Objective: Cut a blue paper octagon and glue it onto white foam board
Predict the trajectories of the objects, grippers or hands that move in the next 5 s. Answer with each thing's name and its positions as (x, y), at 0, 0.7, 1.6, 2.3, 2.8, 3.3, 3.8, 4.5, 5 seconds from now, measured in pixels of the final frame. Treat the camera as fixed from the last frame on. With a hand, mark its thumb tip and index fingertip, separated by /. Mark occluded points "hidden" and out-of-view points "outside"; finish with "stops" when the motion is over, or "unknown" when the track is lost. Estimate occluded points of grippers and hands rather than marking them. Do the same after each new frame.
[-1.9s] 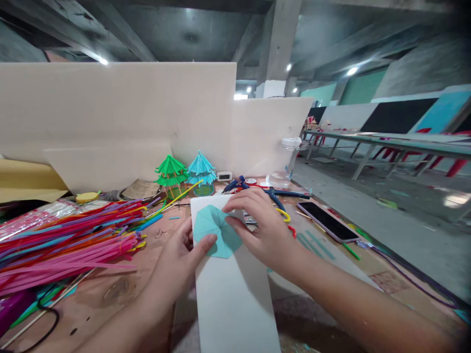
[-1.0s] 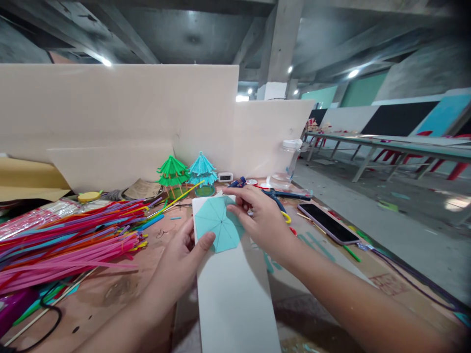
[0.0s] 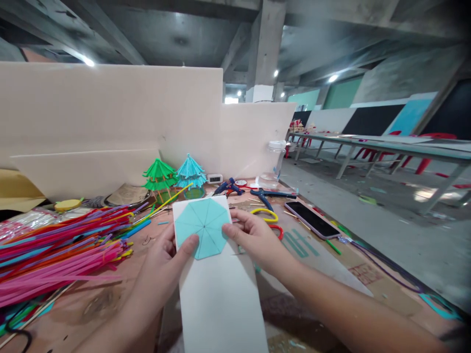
light blue paper octagon: (205, 227) (199, 236) (212, 246) (214, 251) (213, 252) (220, 259) (228, 266) (233, 282) (235, 284)
white foam board strip: (217, 284) (207, 301) (230, 294) (218, 272) stops
dark blue hot glue gun: (224, 186) (224, 186) (224, 186) (224, 186) (224, 186) (224, 186) (223, 185) (235, 205) (225, 223)
left hand: (201, 231)/(199, 222) (185, 220)/(191, 220) (207, 242)/(208, 234) (208, 243)/(206, 242) (208, 243)/(205, 242) unknown
right hand: (219, 225)/(214, 221) (213, 230)/(208, 225) (217, 244)/(224, 245) (230, 223)/(230, 224) (217, 240)/(216, 232) (239, 197)/(239, 189) (227, 191)/(230, 189) (235, 220)/(239, 223) (227, 243)/(239, 240)

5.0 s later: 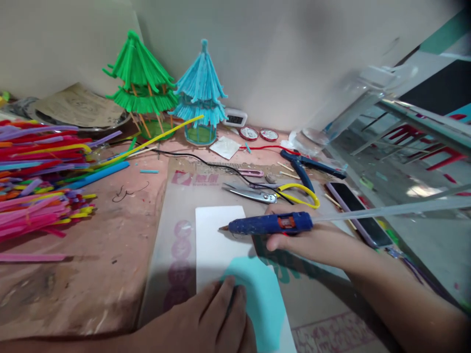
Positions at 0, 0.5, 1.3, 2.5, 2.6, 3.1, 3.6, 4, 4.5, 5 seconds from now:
light blue paper octagon: (252, 301) (253, 301) (253, 302) (252, 302) (253, 303) (253, 304) (241, 277) (233, 259) (226, 272) (255, 247)
dark blue hot glue gun: (271, 225) (276, 229) (271, 224) (270, 217) (272, 220) (274, 226) (298, 183) (263, 147) (249, 143) (260, 160)
left hand: (236, 327)/(246, 318) (241, 329)/(246, 322) (240, 336)/(247, 322) (239, 334)/(247, 320) (238, 336)/(247, 321) (240, 338)/(248, 325) unknown
right hand: (257, 246)/(272, 239) (265, 249)/(279, 241) (256, 245)/(271, 237) (255, 232)/(263, 225) (258, 239)/(261, 228) (260, 249)/(273, 238) (285, 195)/(282, 204) (262, 151)/(265, 154) (248, 149)/(253, 149) (296, 166)/(293, 166)

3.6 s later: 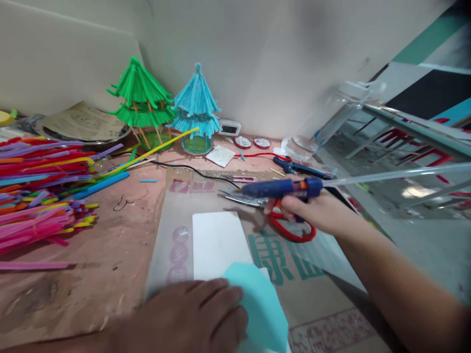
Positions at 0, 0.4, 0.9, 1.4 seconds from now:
light blue paper octagon: (236, 279) (228, 262) (221, 274) (245, 248)
dark blue hot glue gun: (283, 188) (254, 155) (242, 152) (249, 169)
right hand: (274, 199)/(273, 208) (254, 159)/(258, 161) (242, 157)/(246, 157) (284, 172)/(282, 172)

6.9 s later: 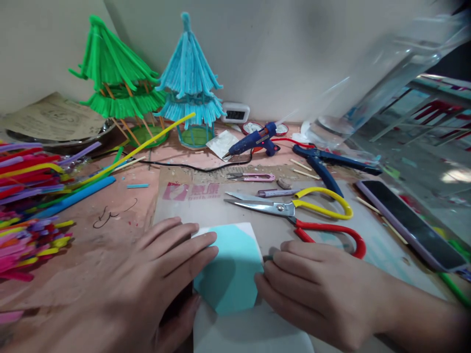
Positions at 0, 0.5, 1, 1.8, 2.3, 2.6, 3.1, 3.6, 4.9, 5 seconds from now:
left hand: (190, 281)/(219, 251) (186, 282)/(217, 251) (187, 281)/(221, 257) (188, 311)/(232, 280) (187, 328)/(229, 290) (202, 321)/(229, 261) (225, 347)/(239, 270) (231, 259)/(224, 245) (231, 240)/(229, 219) (231, 263)/(231, 223)
right hand: (271, 303)/(260, 288) (272, 304)/(259, 291) (270, 288)/(245, 265) (258, 290)/(235, 255) (264, 307)/(243, 271) outside/(245, 303) outside/(250, 324) outside/(248, 324) outside/(249, 324) outside/(250, 323)

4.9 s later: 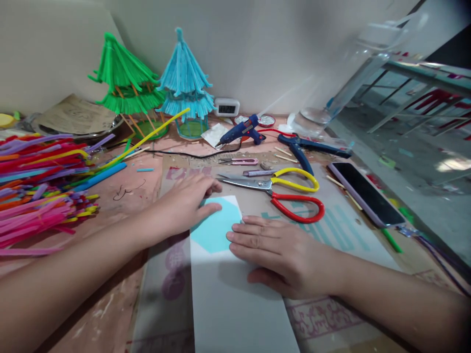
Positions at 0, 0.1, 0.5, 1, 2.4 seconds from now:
white foam board strip: (235, 294) (235, 294) (235, 294) (242, 289) (260, 290)
left hand: (220, 206)/(219, 193) (220, 222)/(221, 195) (216, 215)/(214, 197) (223, 208)/(216, 183) (223, 223)/(224, 214)
right hand: (249, 277)/(229, 253) (249, 277)/(230, 253) (247, 264)/(233, 240) (246, 227)/(230, 197) (240, 218)/(222, 211)

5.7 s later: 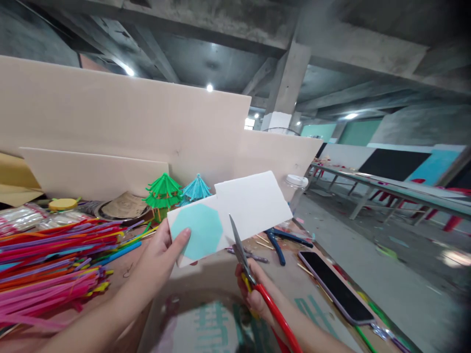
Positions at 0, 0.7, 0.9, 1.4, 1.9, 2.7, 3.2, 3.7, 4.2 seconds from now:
light blue paper octagon: (197, 230) (197, 232) (197, 232) (196, 231) (196, 232) (163, 202) (154, 196) (179, 229) (188, 244)
white foam board strip: (232, 215) (229, 217) (229, 217) (228, 215) (230, 215) (200, 184) (190, 175) (223, 231) (229, 246)
scissors with red and yellow handles: (249, 275) (250, 275) (249, 275) (248, 274) (249, 278) (255, 278) (258, 277) (228, 296) (228, 296)
left hand: (193, 226)/(189, 214) (197, 227)/(190, 216) (197, 227)/(190, 216) (196, 226)/(189, 215) (199, 228)/(189, 214) (160, 198)/(159, 186) (151, 194)/(147, 184) (176, 221)/(176, 206) (193, 231)/(187, 230)
right hand: (253, 298)/(237, 281) (249, 291)/(238, 279) (247, 289)/(238, 278) (245, 289)/(238, 277) (254, 292)/(235, 284) unknown

